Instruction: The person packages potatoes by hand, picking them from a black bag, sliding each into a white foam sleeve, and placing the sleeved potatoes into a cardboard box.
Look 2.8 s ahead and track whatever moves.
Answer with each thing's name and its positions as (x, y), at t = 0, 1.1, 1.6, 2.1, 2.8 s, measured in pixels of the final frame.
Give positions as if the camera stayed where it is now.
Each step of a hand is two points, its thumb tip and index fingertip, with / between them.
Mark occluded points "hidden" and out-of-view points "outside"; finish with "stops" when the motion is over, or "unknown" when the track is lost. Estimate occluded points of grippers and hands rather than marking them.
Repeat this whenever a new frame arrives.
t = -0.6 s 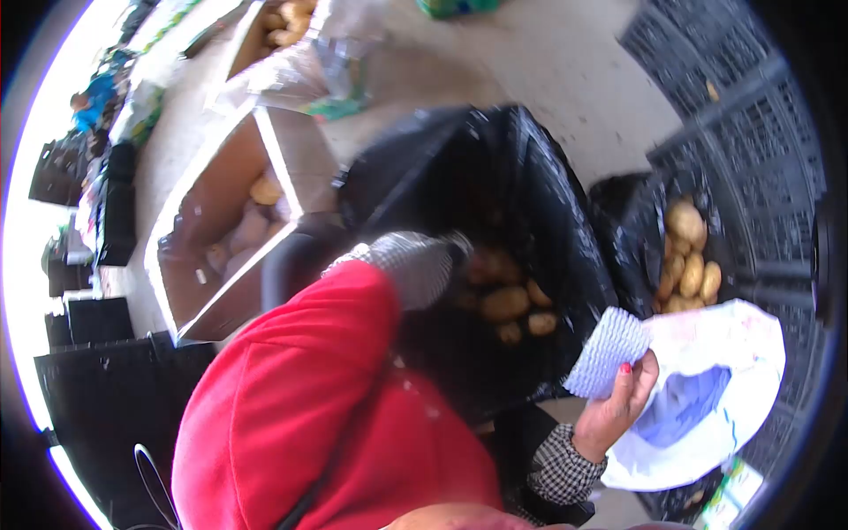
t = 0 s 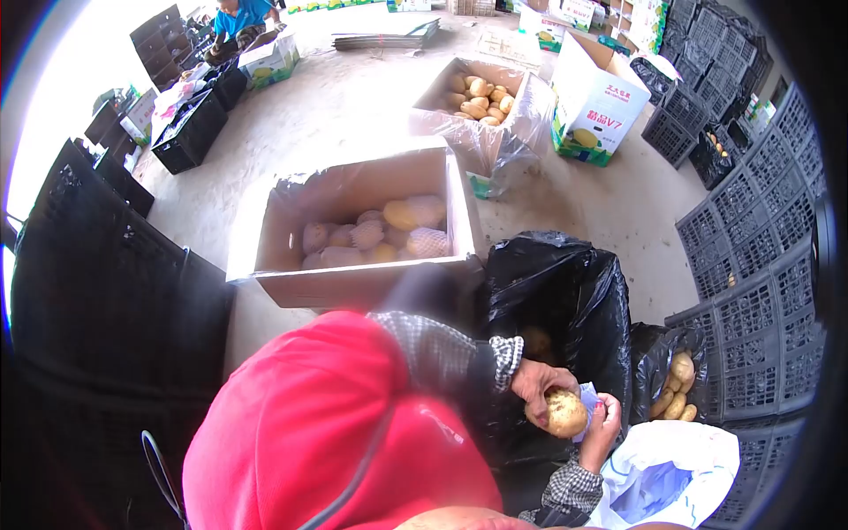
white foam net sleeve: (587, 405) (422, 199) (464, 248) hidden hidden
yellow potato: (564, 413) (419, 199) (463, 247) hidden hidden
left hand: (540, 424)/(576, 404) (411, 212)/(419, 203) (495, 244)/(504, 244) (539, 304)/(542, 300) (514, 321)/(517, 317)
right hand: (599, 404)/(599, 400) (572, 333)/(571, 329) (645, 412)/(644, 408) (633, 483)/(636, 481) (641, 486)/(649, 483)

